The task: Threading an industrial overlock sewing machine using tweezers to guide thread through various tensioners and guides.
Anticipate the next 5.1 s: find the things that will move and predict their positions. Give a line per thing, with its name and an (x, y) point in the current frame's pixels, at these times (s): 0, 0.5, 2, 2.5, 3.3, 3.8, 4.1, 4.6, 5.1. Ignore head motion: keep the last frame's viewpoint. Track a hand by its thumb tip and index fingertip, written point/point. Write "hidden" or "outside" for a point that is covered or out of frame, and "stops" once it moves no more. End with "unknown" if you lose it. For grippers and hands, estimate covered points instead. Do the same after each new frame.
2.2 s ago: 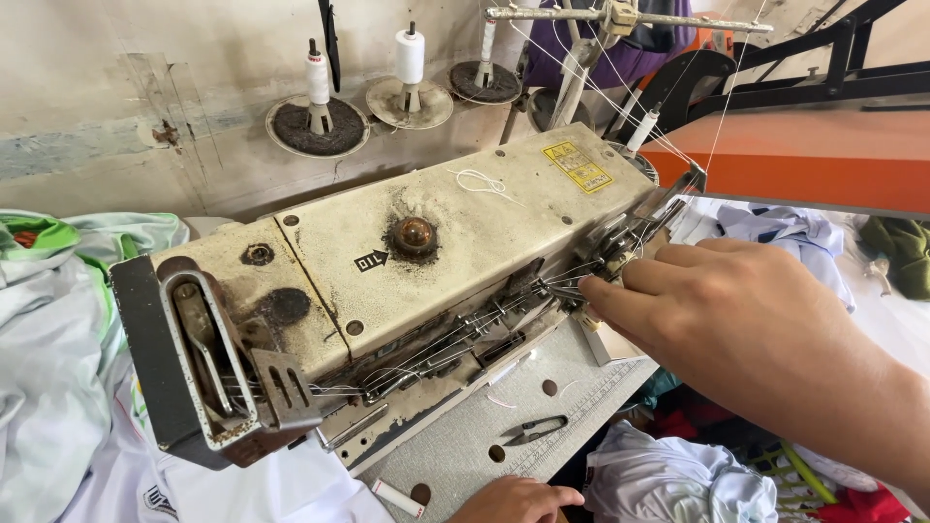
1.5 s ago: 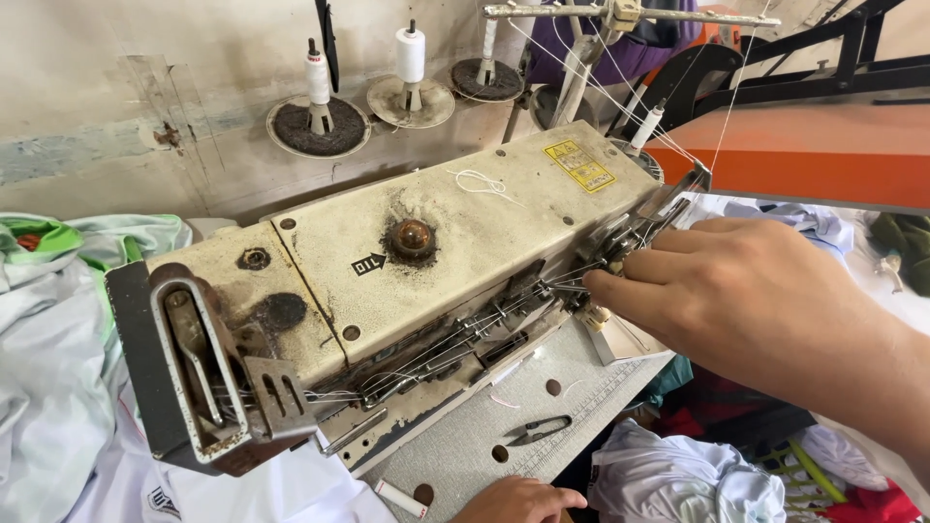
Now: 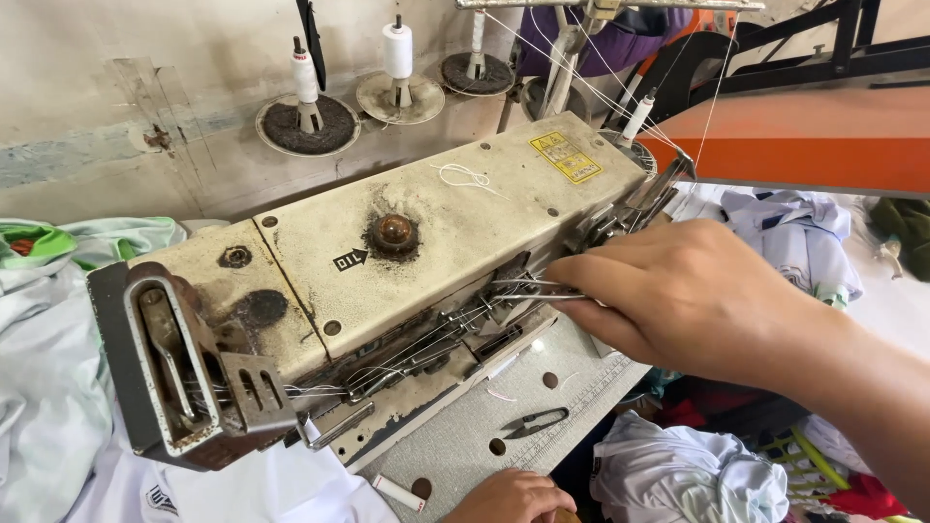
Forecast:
metal tweezers: (542, 292) (494, 271) (525, 296) (527, 290) (546, 287) (556, 288) (567, 299) (575, 310) (597, 284)
left hand: outside/(573, 510) outside/(571, 516) outside/(570, 511) (556, 522)/(568, 514) outside outside outside (359, 127)/(348, 69) (545, 301)/(527, 296)
right hand: (565, 306)/(559, 274) (496, 317)/(528, 275) (525, 320)/(536, 321) (533, 316)/(539, 305) (543, 306)/(530, 307) (547, 308)/(542, 325) (559, 314)/(542, 325) (556, 325)/(531, 330) (575, 296)/(548, 302)

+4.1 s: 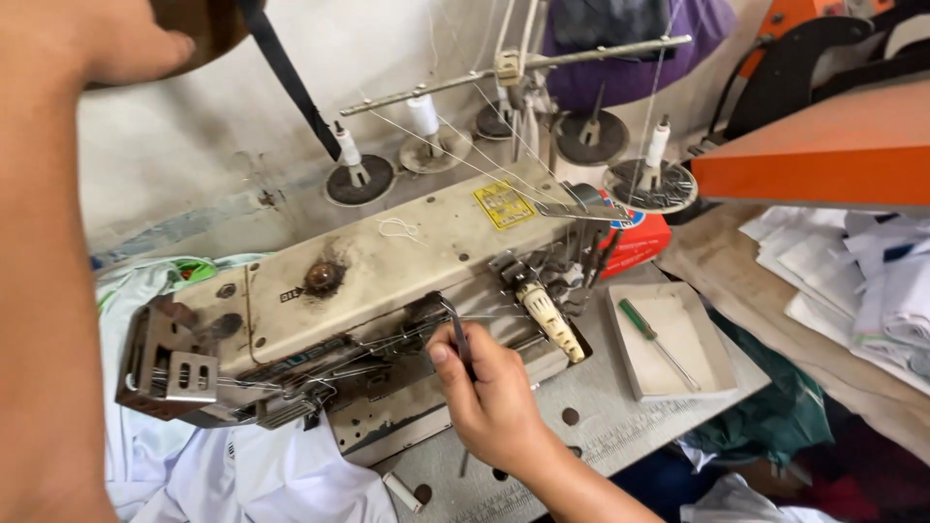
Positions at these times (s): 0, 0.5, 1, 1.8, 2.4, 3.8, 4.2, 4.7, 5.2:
metal tweezers: (461, 338) (471, 352) (493, 338) (577, 329) (568, 328) (622, 353) (646, 343) (602, 436) (583, 419)
white thread strand: hidden hidden (461, 321) (479, 317) (473, 309) (472, 321) (453, 330) (351, 381) (393, 467)
left hand: (171, 49)/(147, 32) (275, 211)/(289, 167) (437, 339)/(428, 333) (443, 311)/(431, 325) (440, 313)/(428, 325) (439, 319)/(424, 339) (392, 350)/(397, 355) (275, 401)/(303, 384) outside
right hand: (441, 351)/(438, 359) (442, 361)/(433, 362) (466, 336)/(442, 340) (588, 346)/(578, 318) (588, 337)/(567, 313) (640, 363)/(616, 356) (657, 357)/(635, 346) (609, 439)/(589, 435) (587, 424)/(577, 425)

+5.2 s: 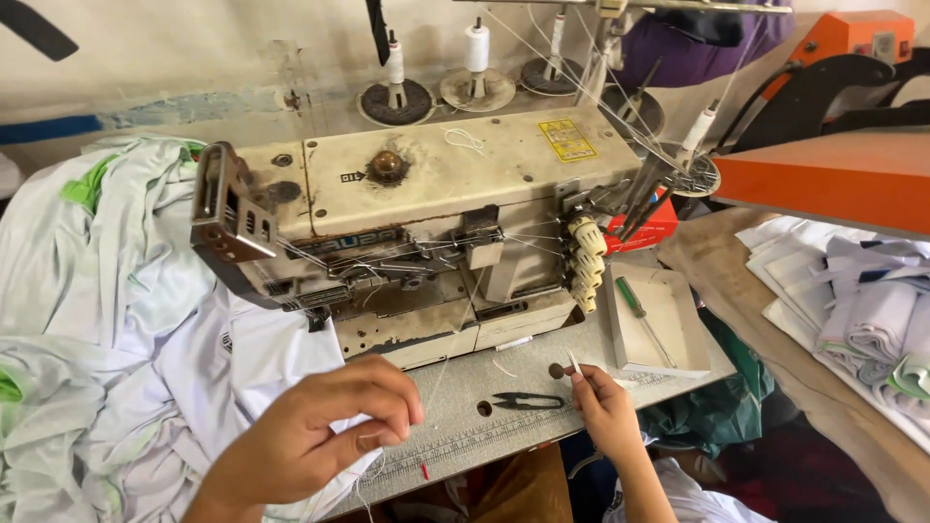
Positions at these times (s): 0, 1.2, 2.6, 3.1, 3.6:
metal tweezers: (577, 369) (519, 388) (542, 363) stops
black thread snips: (529, 401) (529, 401) (538, 391) (475, 437) (488, 426)
white thread strand: (450, 349) (346, 336) (418, 322) (433, 341) (428, 330)
left hand: (398, 435)/(403, 440) (276, 406)/(273, 398) (321, 485)/(329, 481) (379, 508)/(384, 501) (353, 483)/(368, 476)
right hand: (577, 377)/(565, 377) (524, 401)/(519, 366) (537, 398)/(536, 390) (454, 454)/(465, 416) (467, 442)/(467, 408)

